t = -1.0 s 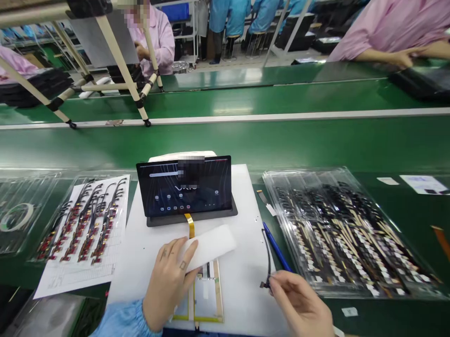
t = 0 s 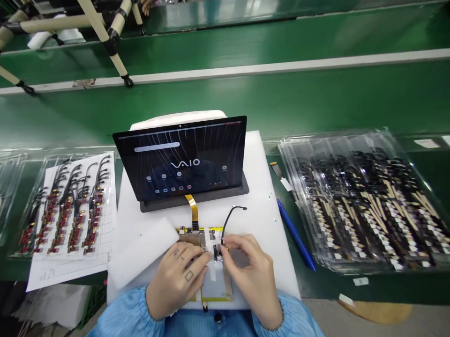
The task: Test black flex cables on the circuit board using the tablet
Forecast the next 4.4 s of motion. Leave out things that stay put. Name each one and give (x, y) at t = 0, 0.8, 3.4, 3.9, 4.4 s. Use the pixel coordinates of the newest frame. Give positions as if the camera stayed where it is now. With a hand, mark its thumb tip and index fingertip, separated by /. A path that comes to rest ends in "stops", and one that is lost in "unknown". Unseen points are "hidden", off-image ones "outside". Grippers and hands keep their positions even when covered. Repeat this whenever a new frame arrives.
black flex cable with small red connector board: (224, 227) (219, 227) (215, 231) (215, 226) (215, 226)
white foam strip: (143, 252) (143, 252) hidden (274, 248) (248, 272)
left hand: (203, 261)/(211, 255) (204, 260)/(217, 255) (175, 311)/(187, 291) (222, 250)/(229, 250) (221, 276)/(231, 263)

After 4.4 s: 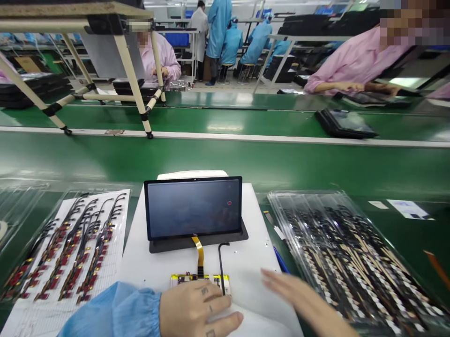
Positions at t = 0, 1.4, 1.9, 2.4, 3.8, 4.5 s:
left hand: (229, 329)/(238, 313) (224, 321)/(230, 307) unknown
right hand: (276, 328)/(260, 281) (247, 271)/(232, 265) unknown

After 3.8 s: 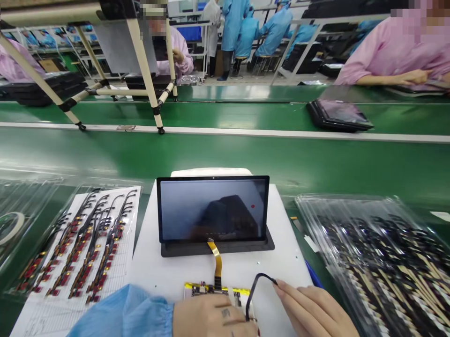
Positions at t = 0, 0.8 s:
left hand: outside/(261, 333) outside

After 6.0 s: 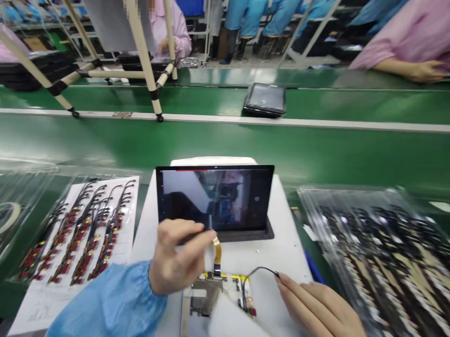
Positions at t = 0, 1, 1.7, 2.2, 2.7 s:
black flex cable with small red connector board: (245, 280) (260, 291) (251, 282) (248, 280) (246, 279)
left hand: (195, 238)/(210, 230) (266, 264)/(266, 270) (211, 250)/(233, 246) (143, 212)/(146, 198) (149, 210)/(150, 194)
right hand: (302, 302)/(274, 282) (301, 284)/(288, 279) (291, 282)/(280, 278) unknown

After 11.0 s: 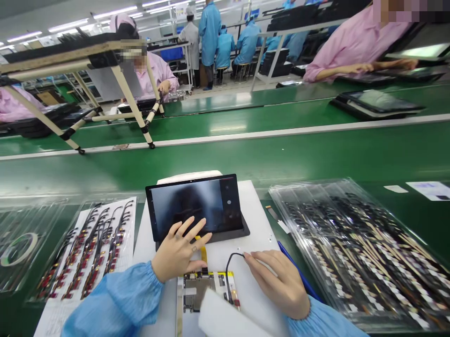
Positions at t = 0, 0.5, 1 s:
left hand: (211, 262)/(210, 234) (214, 260)/(209, 229) (225, 260)/(222, 228)

